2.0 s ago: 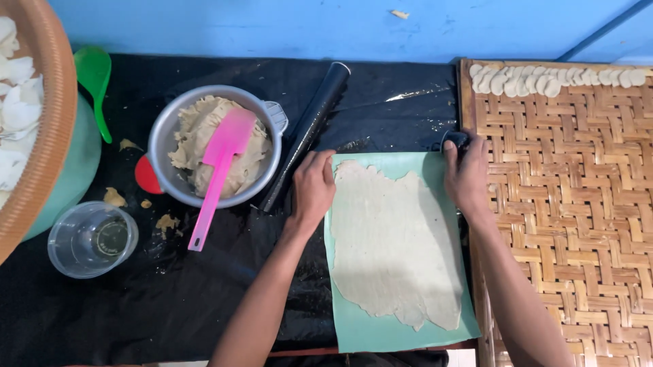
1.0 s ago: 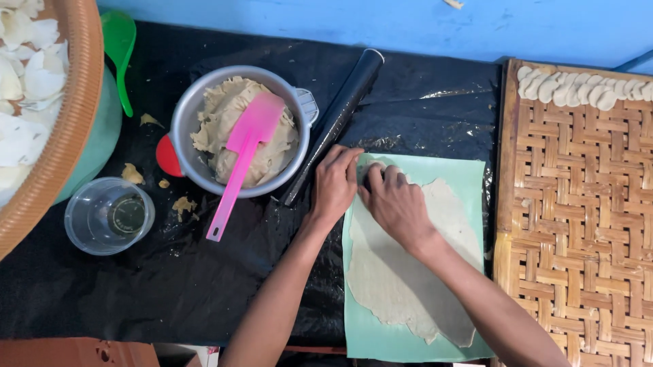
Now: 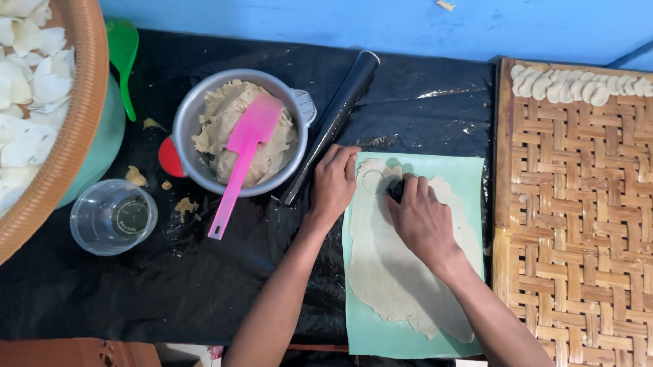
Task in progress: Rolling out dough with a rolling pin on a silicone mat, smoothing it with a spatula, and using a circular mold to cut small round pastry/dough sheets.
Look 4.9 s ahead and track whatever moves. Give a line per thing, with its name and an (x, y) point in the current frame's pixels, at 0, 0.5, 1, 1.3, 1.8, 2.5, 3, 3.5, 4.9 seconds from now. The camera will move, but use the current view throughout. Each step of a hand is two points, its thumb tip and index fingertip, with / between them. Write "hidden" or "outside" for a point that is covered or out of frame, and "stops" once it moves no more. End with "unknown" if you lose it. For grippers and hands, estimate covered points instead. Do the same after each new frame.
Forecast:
small black circular cutter: (397, 189) (394, 183) (424, 204) (416, 199) (414, 195) (443, 200) (438, 199) (476, 173) (365, 198)
right hand: (387, 201)/(408, 182) (381, 193)/(403, 186) (416, 212)/(438, 194) (406, 208)/(427, 191) (404, 197)/(426, 194) (431, 208)/(456, 197) (429, 201)/(453, 200) (476, 166)/(487, 171) (354, 203)/(377, 194)

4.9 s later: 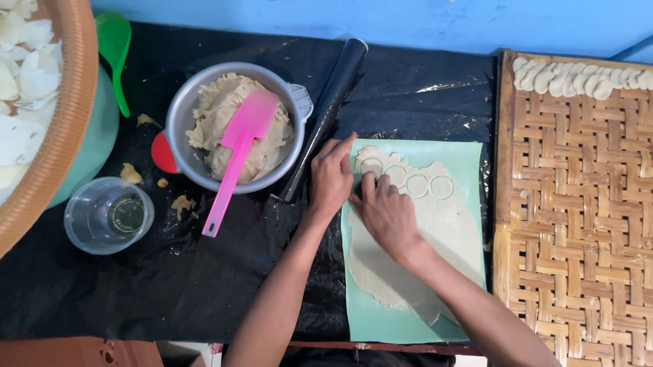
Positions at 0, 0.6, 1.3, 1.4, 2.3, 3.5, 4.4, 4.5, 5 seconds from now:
small black circular cutter: (363, 190) (359, 209) (394, 201) (396, 197) (400, 200) (419, 209) (427, 206) (445, 210) (430, 205)
right hand: (353, 195)/(376, 185) (345, 221)/(368, 207) (380, 207)/(402, 198) (386, 206)/(409, 192) (388, 202)/(410, 192) (409, 217)/(431, 201) (413, 214)/(430, 203) (432, 213)/(455, 201) (422, 209)/(449, 206)

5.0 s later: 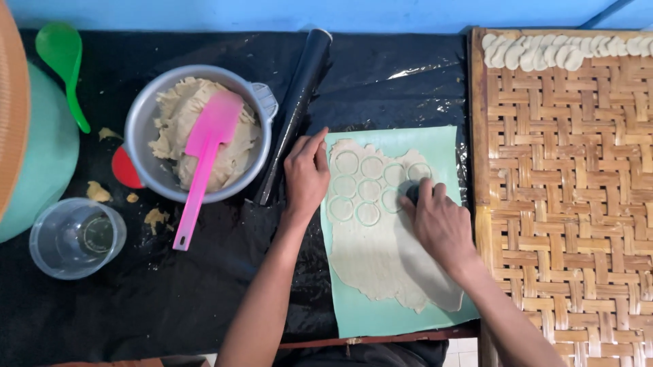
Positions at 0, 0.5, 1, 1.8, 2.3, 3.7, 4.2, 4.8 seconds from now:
small black circular cutter: (414, 193) (449, 175) (457, 136) (347, 203) (344, 203) (402, 206) (392, 201) (427, 207)
mint green silicone mat: (395, 230) (397, 232) (398, 230) (400, 201) stops
rolled-out dough sheet: (391, 225) (391, 225) (394, 226) (395, 201) stops
left hand: (321, 144)/(326, 129) (321, 144)/(325, 127) (325, 142)/(322, 127) (331, 119)/(333, 104) stops
right hand: (406, 197)/(434, 191) (431, 182)/(449, 179) (445, 132)/(459, 135) (336, 214)/(357, 195) (334, 214)/(351, 193) (391, 215)/(413, 196) (379, 212)/(402, 196) (414, 213)/(438, 196)

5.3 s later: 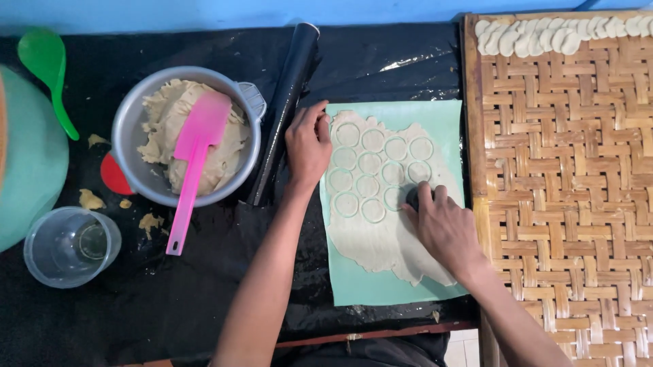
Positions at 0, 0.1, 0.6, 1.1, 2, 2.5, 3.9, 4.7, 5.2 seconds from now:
small black circular cutter: (415, 198) (415, 195) (418, 198) (441, 179) (422, 263) (409, 295) (334, 186) (362, 192) (362, 196)
mint green silicone mat: (396, 201) (396, 201) (395, 203) (395, 201) (396, 202) (392, 182) (388, 153) stops
rolled-out dough sheet: (392, 197) (392, 197) (392, 197) (392, 197) (392, 197) (388, 177) (387, 153) stops
right hand: (403, 205)/(425, 194) (403, 201)/(430, 193) (412, 204)/(433, 195) (428, 182)/(455, 179) (415, 275)/(430, 262) (403, 307)/(415, 279) (324, 193)/(344, 176) (350, 203)/(375, 194) (354, 203)/(373, 186)

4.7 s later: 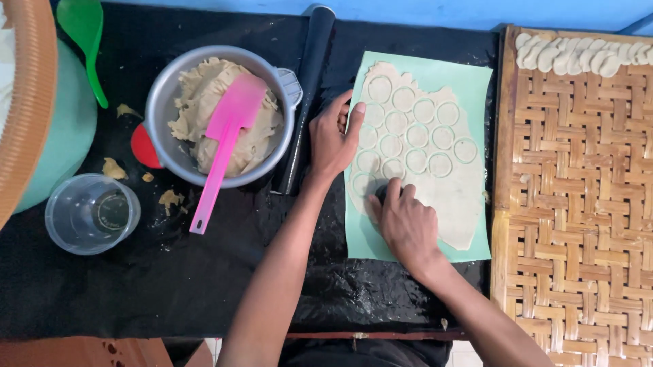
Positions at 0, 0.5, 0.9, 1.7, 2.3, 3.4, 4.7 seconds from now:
small black circular cutter: (384, 193) (385, 197) (420, 201) (409, 184) (407, 220) (437, 208) (448, 188)
right hand: (371, 202)/(397, 196) (377, 203)/(397, 188) (410, 212)/(431, 191) (394, 192)/(421, 183) (399, 231)/(416, 207) (424, 217)/(447, 199) (434, 193)/(462, 187)

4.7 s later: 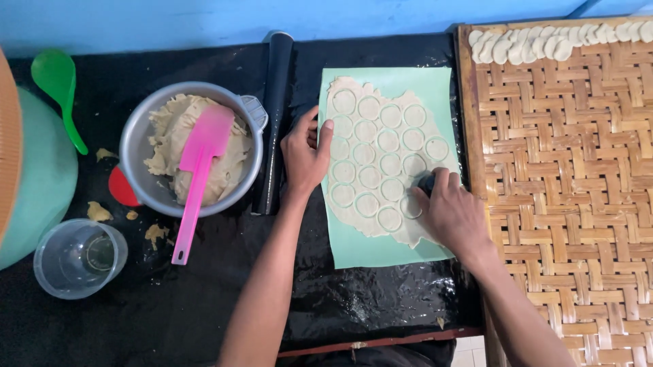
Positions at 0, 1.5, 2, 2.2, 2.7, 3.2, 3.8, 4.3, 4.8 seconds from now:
small black circular cutter: (426, 182) (435, 167) (443, 170) (427, 222) (415, 222) (431, 213) (432, 205) (459, 199) (403, 232)
mint green silicone mat: (393, 165) (383, 165) (381, 166) (381, 165) (381, 163) (379, 164) (382, 165) (384, 169) (380, 164)
left hand: (330, 123)/(322, 108) (305, 156)/(304, 138) stops
right hand: (413, 190)/(441, 181) (419, 171)/(449, 169) (428, 176)/(455, 173) (418, 227)/(441, 214) (404, 229)/(430, 224) (418, 219)/(444, 211) (418, 212)/(445, 205) (447, 201)/(470, 195) (390, 243)/(414, 224)

